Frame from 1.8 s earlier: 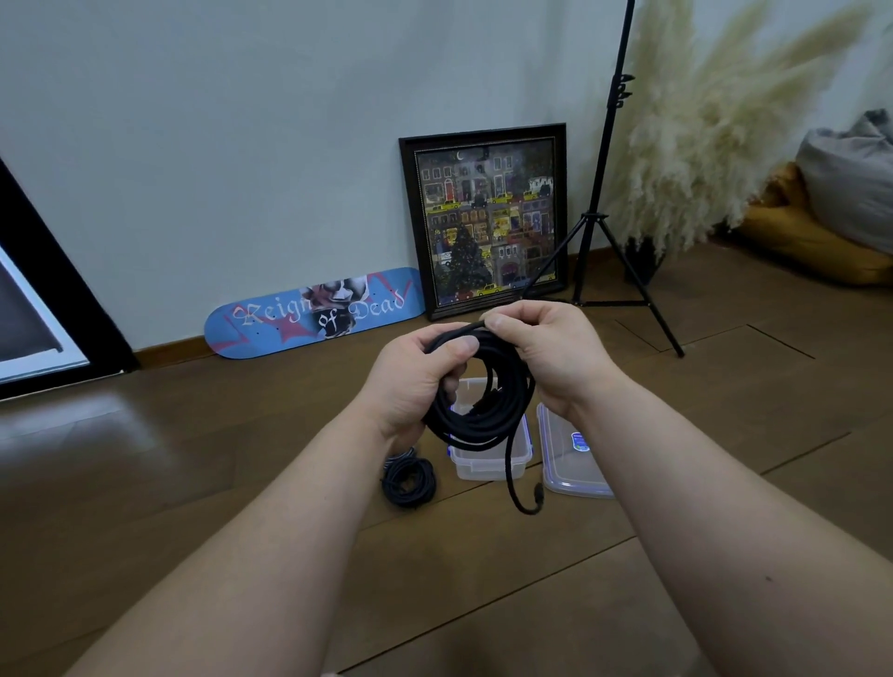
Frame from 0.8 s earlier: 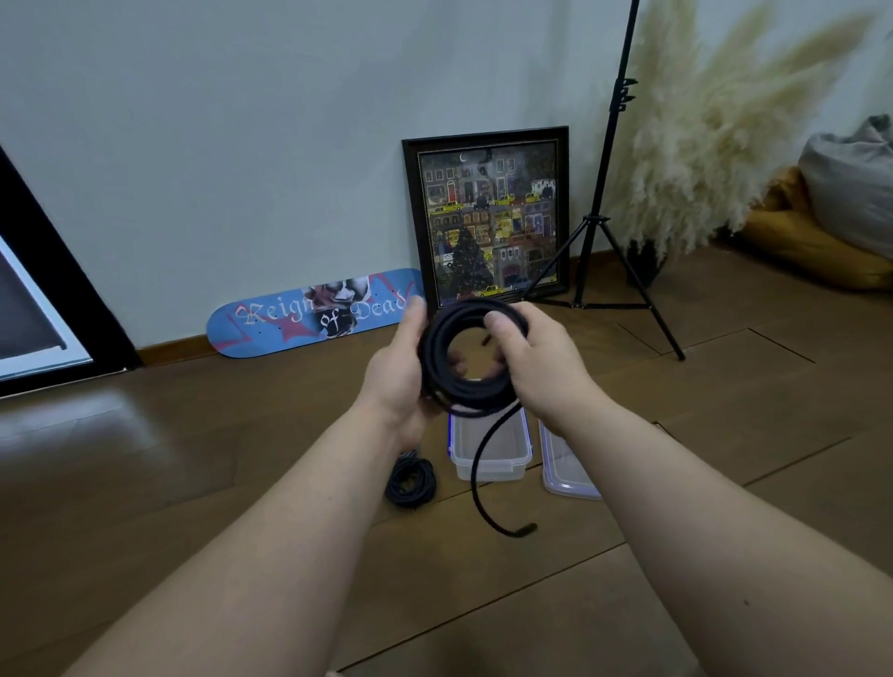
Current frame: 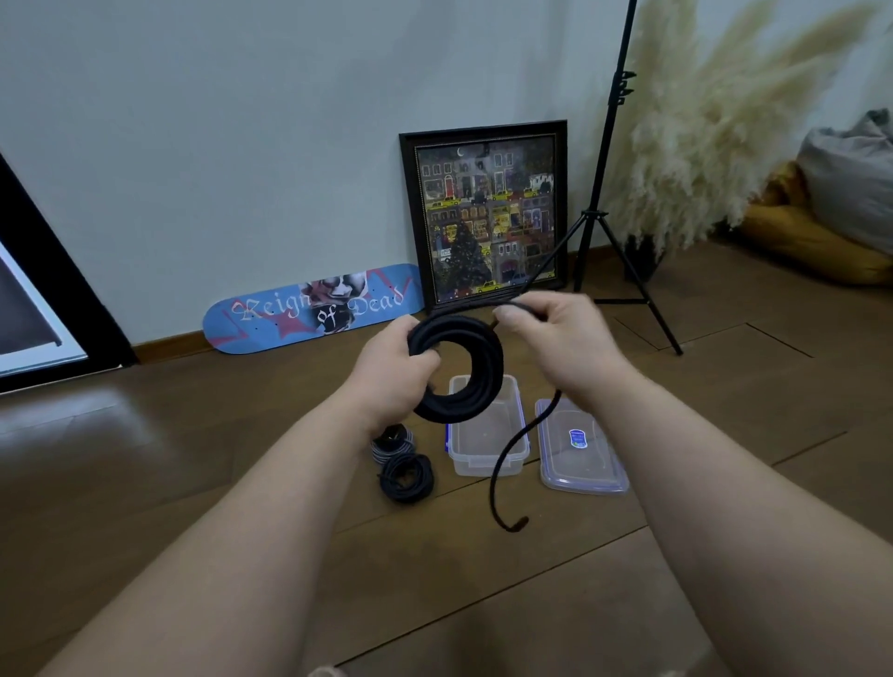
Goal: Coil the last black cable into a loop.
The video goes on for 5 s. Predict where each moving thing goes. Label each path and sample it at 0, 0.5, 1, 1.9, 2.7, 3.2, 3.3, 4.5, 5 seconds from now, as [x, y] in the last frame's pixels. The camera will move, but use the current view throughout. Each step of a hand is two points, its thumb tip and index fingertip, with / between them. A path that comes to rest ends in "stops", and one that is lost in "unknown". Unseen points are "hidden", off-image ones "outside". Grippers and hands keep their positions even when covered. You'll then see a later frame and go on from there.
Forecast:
thick black coiled cable: [456, 367] [408, 358] [411, 358] [460, 366] [413, 346] [400, 352] [405, 363] [453, 362] [451, 358]
left hand: [432, 351]/[435, 346] [389, 342]/[389, 347] [390, 343]/[388, 345] [475, 345]/[449, 350] [399, 315]/[397, 336] [390, 325]/[383, 345] [395, 341]/[388, 355] [458, 346]/[448, 346] [463, 343]/[447, 339]
right hand: [496, 309]/[486, 317] [521, 351]/[516, 373] [508, 339]/[488, 332] [464, 373]/[462, 387] [524, 345]/[515, 342] [542, 298]/[541, 292] [561, 290]/[557, 288] [446, 369]/[458, 360] [447, 359]/[459, 355]

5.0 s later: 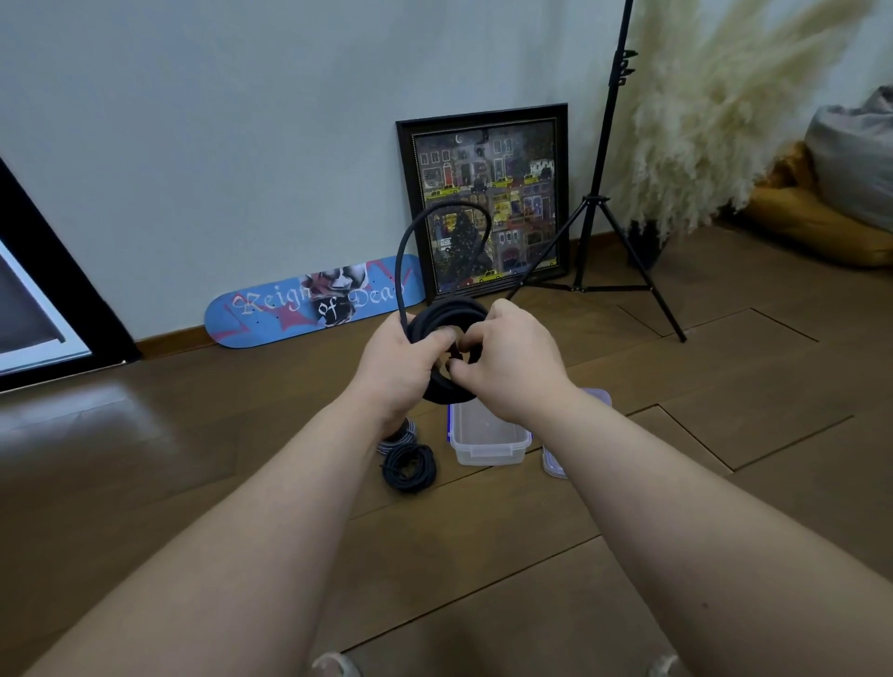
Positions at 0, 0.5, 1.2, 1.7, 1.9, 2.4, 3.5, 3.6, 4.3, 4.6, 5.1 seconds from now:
thick black coiled cable: [448, 346] [434, 338] [485, 396] [482, 367] [452, 352] [414, 341] [415, 330] [426, 332] [406, 334] [425, 337] [412, 343]
left hand: [459, 330]/[443, 326] [428, 311]/[415, 314] [481, 376]/[464, 367] [469, 346]/[484, 305] [438, 320]/[448, 299] [394, 314]/[394, 295] [395, 308]/[390, 281] [408, 314]/[403, 281] [387, 312]/[373, 285] [407, 318]/[397, 285] [397, 317]/[384, 299]
right hand: [444, 346]/[456, 342] [479, 311]/[484, 316] [501, 311]/[480, 273] [509, 302]/[488, 323] [499, 291]/[503, 292] [455, 346]/[454, 353] [451, 353]/[445, 367] [437, 351]/[447, 369] [472, 378]/[459, 377] [440, 350]/[448, 370] [474, 330]/[464, 346]

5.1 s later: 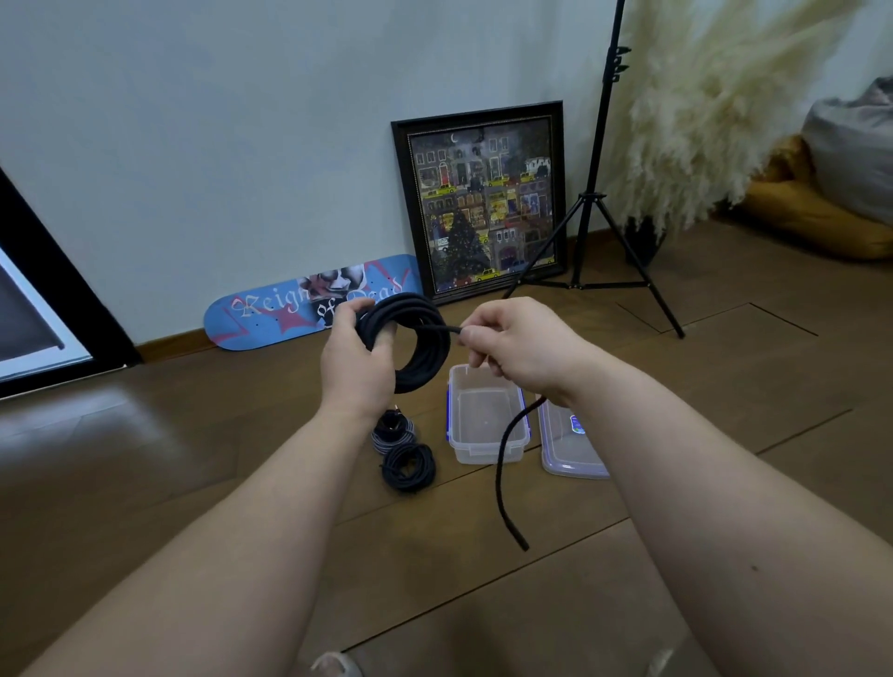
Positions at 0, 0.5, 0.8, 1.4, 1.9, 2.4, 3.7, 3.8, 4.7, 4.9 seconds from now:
thick black coiled cable: [405, 342] [415, 342] [441, 333] [454, 329] [475, 330] [444, 341] [459, 354] [466, 361] [469, 362] [460, 351]
left hand: [389, 317]/[377, 300] [399, 328]/[396, 314] [428, 320]/[424, 303] [428, 304]/[429, 309] [478, 291]/[461, 304] [417, 283]/[421, 317] [431, 299]/[432, 316] [439, 303]/[441, 322] [444, 306]/[448, 324] [434, 296]/[437, 313]
right hand: [465, 328]/[456, 345] [491, 309]/[472, 329] [503, 294]/[473, 306] [506, 281]/[474, 311] [494, 291]/[480, 284] [461, 326]/[477, 284] [522, 307]/[514, 312] [519, 310]/[510, 311] [481, 294]/[457, 310] [453, 317]/[483, 256]

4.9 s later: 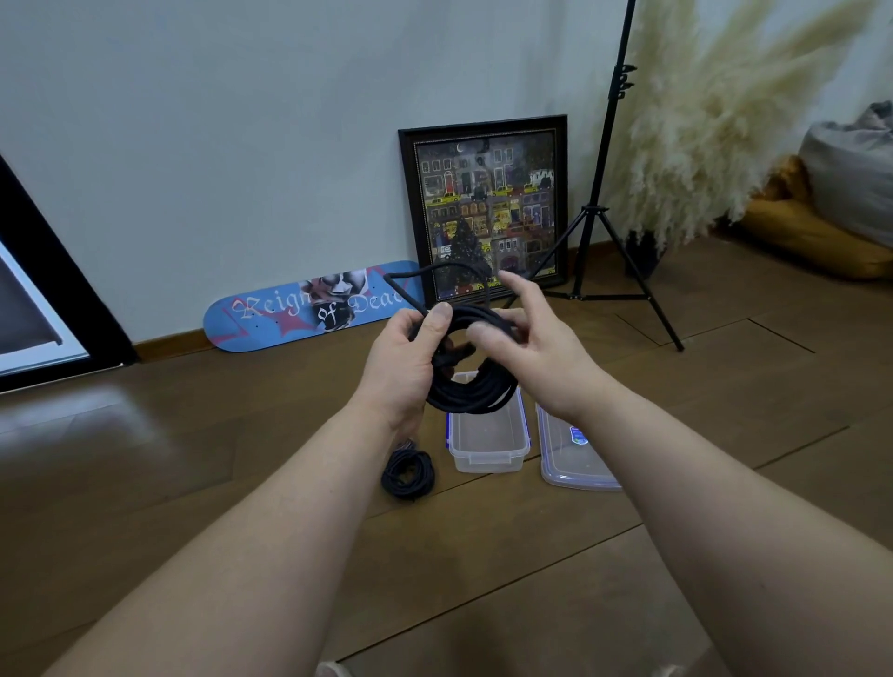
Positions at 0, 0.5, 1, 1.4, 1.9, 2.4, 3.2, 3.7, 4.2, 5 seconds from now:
thick black coiled cable: [470, 360] [454, 349] [420, 344] [402, 341] [419, 348] [449, 349] [429, 333] [430, 337] [424, 338] [433, 345]
left hand: [446, 305]/[448, 322] [436, 299]/[435, 315] [396, 301]/[387, 313] [370, 298]/[372, 314] [389, 307]/[390, 302] [417, 308]/[417, 298] [395, 293]/[391, 283] [425, 298]/[405, 284] [415, 306]/[403, 300] [426, 317]/[412, 301]
right hand: [466, 327]/[495, 267] [459, 361]/[458, 331] [474, 292]/[476, 298] [594, 266]/[578, 262] [537, 296]/[617, 276] [482, 307]/[483, 344] [472, 322]/[473, 328] [517, 295]/[524, 309] [485, 326]/[498, 291] [496, 298]/[497, 313]

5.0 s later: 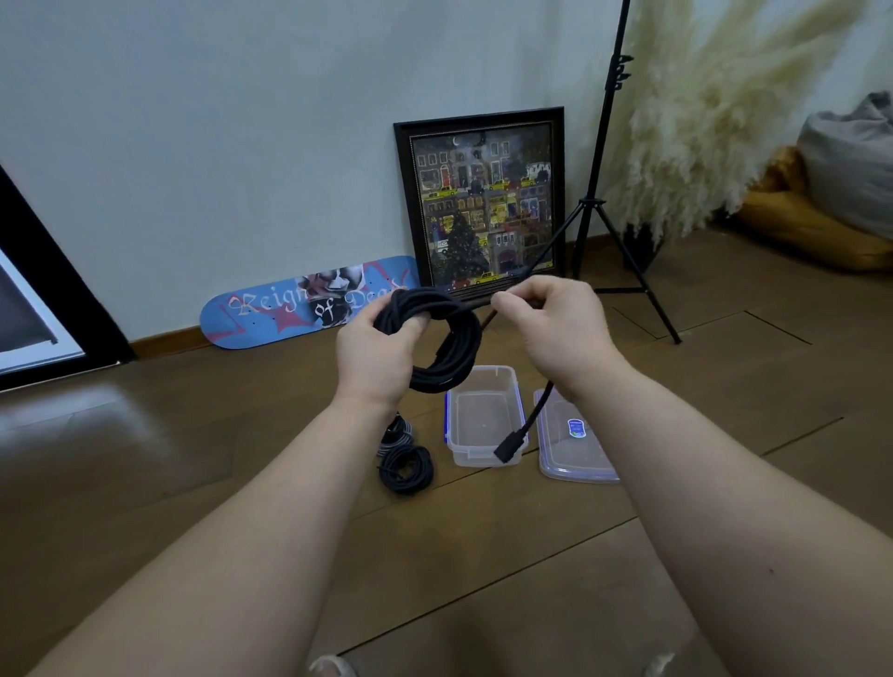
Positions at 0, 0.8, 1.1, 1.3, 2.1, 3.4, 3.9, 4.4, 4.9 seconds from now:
thick black coiled cable: [431, 339] [500, 367] [487, 395] [466, 364] [485, 365] [464, 326] [462, 326] [444, 335] [463, 341]
left hand: [424, 311]/[409, 295] [475, 315]/[473, 326] [484, 312]/[491, 355] [447, 288]/[450, 329] [470, 297]/[480, 319] [448, 278]/[438, 290] [449, 294]/[452, 296] [412, 288]/[417, 297] [463, 331]/[450, 317]
right hand: [494, 290]/[495, 306] [510, 298]/[512, 314] [481, 318]/[501, 327] [506, 319]/[494, 327] [505, 317]/[495, 317] [449, 327]/[476, 322] [455, 316]/[465, 325] [513, 306]/[520, 325] [519, 287]/[523, 293]

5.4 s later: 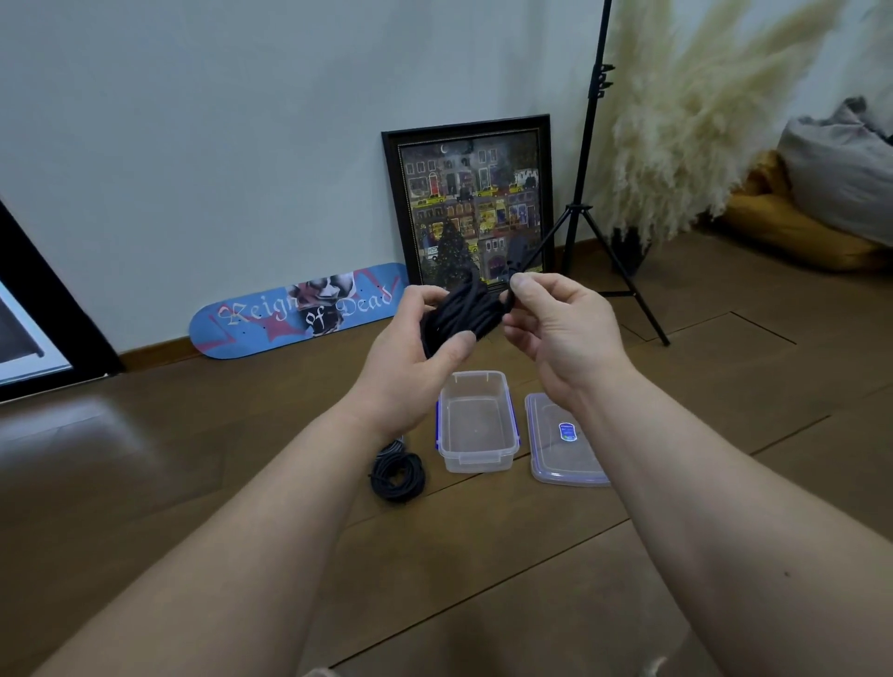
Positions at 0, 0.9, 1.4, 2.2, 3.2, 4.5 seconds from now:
thick black coiled cable: [463, 317] [448, 322] [469, 327] [457, 330] [461, 333] [448, 360]
left hand: [467, 331]/[455, 299] [460, 345]/[439, 307] [456, 327]/[458, 318] [425, 305]/[417, 322] [415, 327]/[407, 341] [423, 353]/[427, 311]
right hand: [510, 281]/[508, 283] [472, 293]/[475, 301] [467, 313]/[467, 314] [444, 334]/[454, 313] [439, 350]/[456, 320] [481, 330]/[483, 300]

